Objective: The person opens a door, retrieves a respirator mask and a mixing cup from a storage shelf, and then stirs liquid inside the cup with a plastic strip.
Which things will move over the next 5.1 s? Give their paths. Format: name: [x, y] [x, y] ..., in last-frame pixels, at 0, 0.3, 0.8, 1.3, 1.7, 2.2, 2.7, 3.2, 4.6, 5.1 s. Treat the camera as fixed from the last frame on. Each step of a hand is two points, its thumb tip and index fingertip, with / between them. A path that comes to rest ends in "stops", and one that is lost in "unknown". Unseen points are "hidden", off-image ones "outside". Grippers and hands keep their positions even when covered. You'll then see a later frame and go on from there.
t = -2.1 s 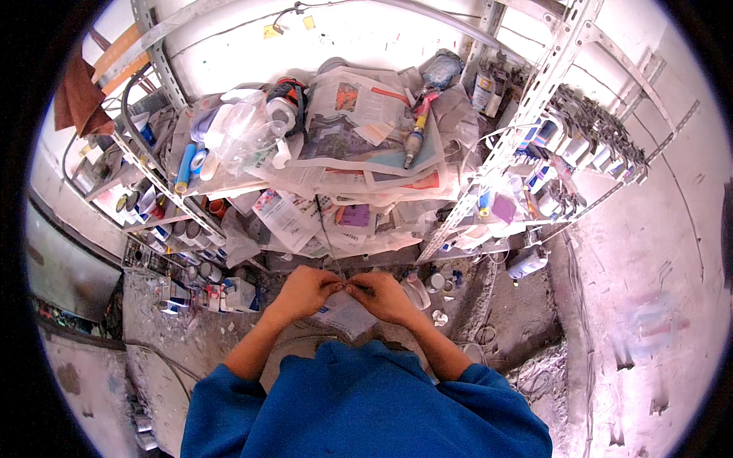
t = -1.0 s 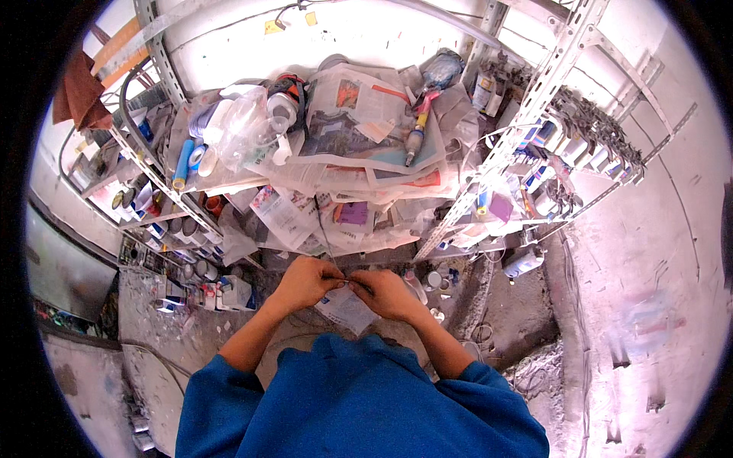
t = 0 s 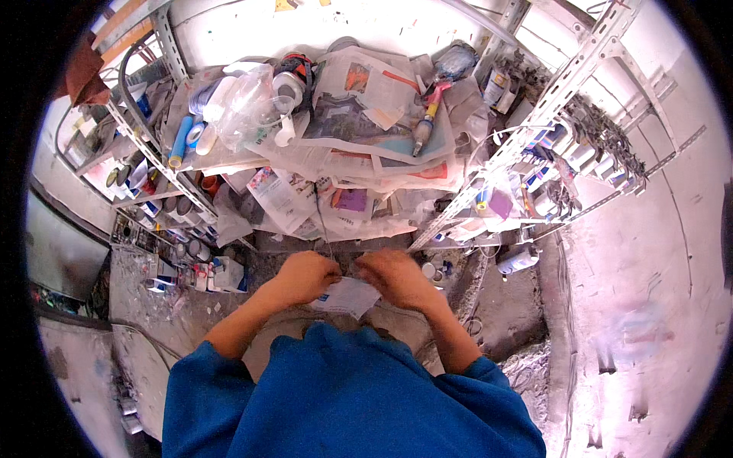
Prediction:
right hand: [366, 273]/[365, 261] [356, 281]/[354, 273] [357, 279]/[358, 273] [380, 275]/[380, 268] [367, 268]/[366, 257] [352, 275]/[349, 269] [351, 282]/[351, 274] [355, 282]/[353, 278] stops

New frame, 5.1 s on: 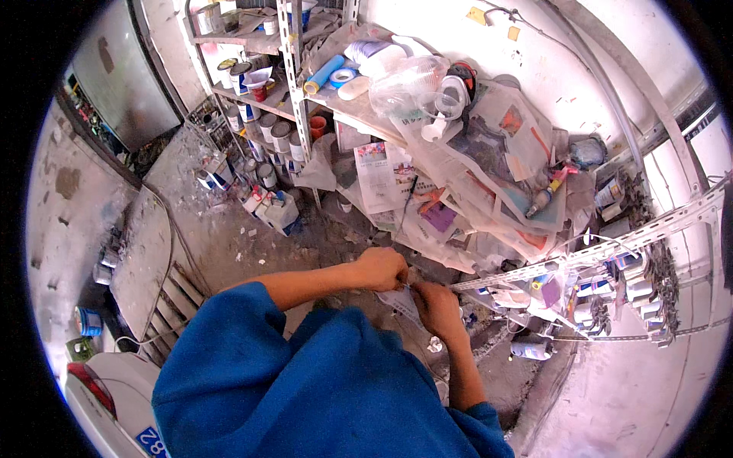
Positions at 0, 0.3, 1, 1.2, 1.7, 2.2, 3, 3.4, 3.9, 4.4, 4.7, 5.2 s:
small piece of newspaper: [400, 299] [399, 295] [396, 293] [397, 293] [399, 293] [399, 295] [407, 292] [408, 289] [401, 284] [396, 282] [386, 269] [402, 243]
left hand: [399, 289]/[399, 281] [394, 288]/[397, 282] [394, 285]/[390, 280] [395, 285]/[389, 279] [391, 284]/[385, 280] [389, 289]/[381, 284] [390, 288]/[386, 285] [389, 288]/[385, 282] [384, 289]/[381, 282] [371, 285]/[375, 278] [342, 262]/[348, 259] [380, 216]/[387, 224]
right hand: [417, 295]/[417, 289] [415, 292]/[415, 285] [412, 290]/[410, 282] [413, 292]/[412, 284] [413, 295]/[411, 285] [413, 297]/[413, 290] [428, 285]/[429, 286] [426, 287]/[426, 292] [407, 291]/[409, 285] [409, 292]/[412, 285] [422, 286]/[423, 280] [422, 272]/[426, 265]

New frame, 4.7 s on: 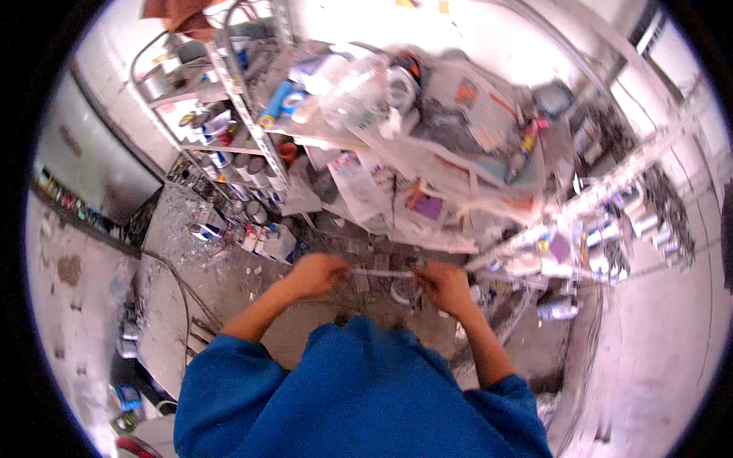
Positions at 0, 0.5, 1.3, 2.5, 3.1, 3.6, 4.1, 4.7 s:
small piece of newspaper: [381, 273] [386, 244] [377, 246] [361, 235] [363, 231] [364, 235] stops
left hand: [338, 277]/[344, 272] [357, 225]/[367, 231] [354, 216]/[367, 215] [393, 250]/[391, 253] [385, 246]/[384, 245] [390, 253]/[390, 253] [392, 253]/[397, 247] [387, 250]/[394, 254]
right hand: [420, 280]/[420, 273] [414, 266]/[416, 259] [398, 275]/[395, 279] [396, 265]/[398, 263] [396, 271]/[394, 260] [395, 263]/[398, 257] [395, 260]/[401, 261] [396, 262]/[397, 253]

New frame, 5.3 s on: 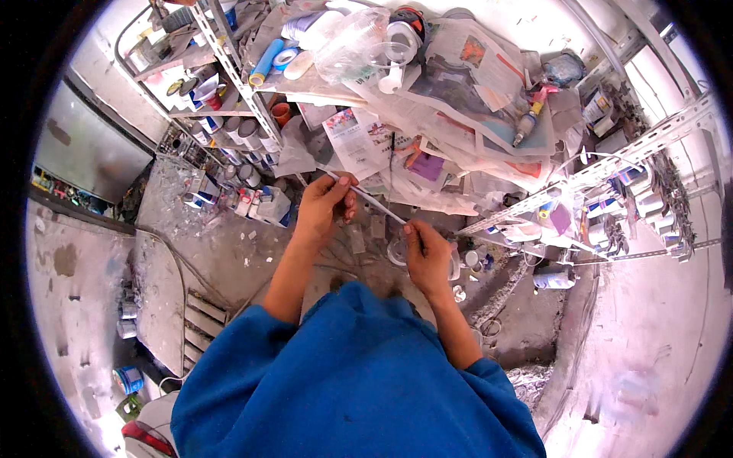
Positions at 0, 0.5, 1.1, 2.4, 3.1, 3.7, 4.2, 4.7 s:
small piece of newspaper: [372, 202] [380, 205] [367, 214] [401, 219] [409, 222] [417, 230] [419, 236] [419, 215]
left hand: [343, 176]/[353, 183] [339, 178]/[352, 183] [340, 172]/[344, 179] [365, 200]/[362, 215] [375, 200]/[372, 209] [383, 210]/[355, 217] [377, 222]/[366, 222] [373, 198]/[375, 192]
right hand: [407, 229]/[410, 228] [415, 232]/[418, 226] [402, 239]/[400, 256] [436, 242]/[443, 230] [442, 240]/[437, 251] [456, 240]/[449, 262] [462, 241]/[457, 267] [459, 233]/[452, 250]

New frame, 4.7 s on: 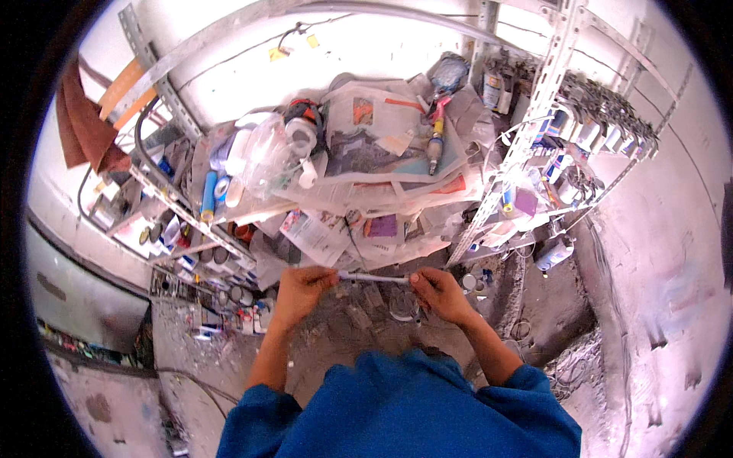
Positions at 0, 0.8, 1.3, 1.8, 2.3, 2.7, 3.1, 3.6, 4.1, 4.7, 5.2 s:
small piece of newspaper: [373, 277] [378, 259] [372, 264] [366, 262] [369, 266] [370, 262] [374, 266] [377, 264] [374, 258] [374, 261] [378, 266]
left hand: [330, 281]/[331, 275] [339, 243]/[349, 239] [335, 244]/[344, 241] [331, 240]/[339, 236] [332, 246]/[339, 247] [327, 242]/[342, 236] [328, 240]/[332, 263] [333, 246]/[335, 254] [333, 241]/[338, 248] [329, 241]/[334, 245] [335, 247]/[351, 252]
right hand: [413, 276]/[416, 292] [412, 277]/[413, 270] [402, 286]/[404, 285] [398, 280]/[395, 290] [401, 280]/[399, 294] [403, 282]/[404, 281] [412, 281]/[411, 269] [413, 279]/[414, 266] [412, 270]/[412, 282] [413, 267]/[414, 283] [411, 278]/[412, 280]

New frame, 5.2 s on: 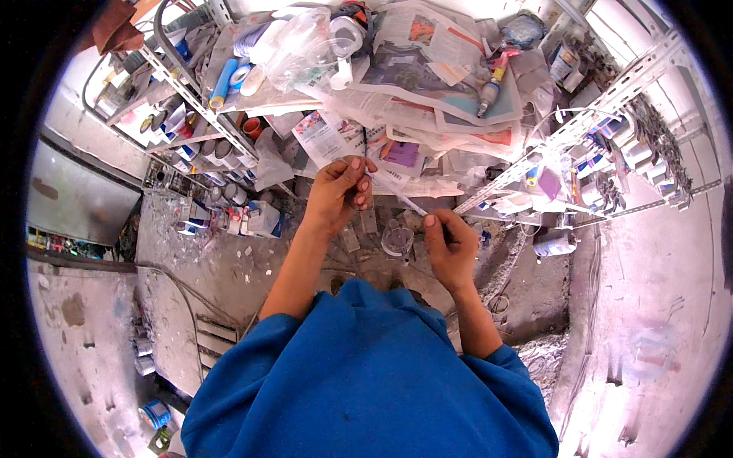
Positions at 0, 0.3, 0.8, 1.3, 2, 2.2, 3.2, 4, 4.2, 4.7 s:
small piece of newspaper: [397, 194] [399, 196] [429, 195] [403, 200] [403, 200] [408, 203] [416, 198] [438, 187] [438, 186] [418, 191]
left hand: [355, 158]/[371, 169] [355, 160]/[364, 169] [335, 189]/[334, 183] [359, 155]/[363, 170] [365, 180]/[376, 173] [369, 179]/[376, 176] [380, 161]/[365, 184] [399, 158]/[406, 156] [395, 152]/[408, 156] [376, 141]/[387, 152]
right hand: [429, 218]/[429, 220] [433, 218]/[432, 221] [461, 226]/[462, 225] [443, 229]/[445, 226] [448, 228]/[450, 226] [447, 224]/[448, 224] [451, 223]/[445, 225] [476, 214]/[467, 219] [473, 216]/[467, 216] [445, 223]/[449, 216]

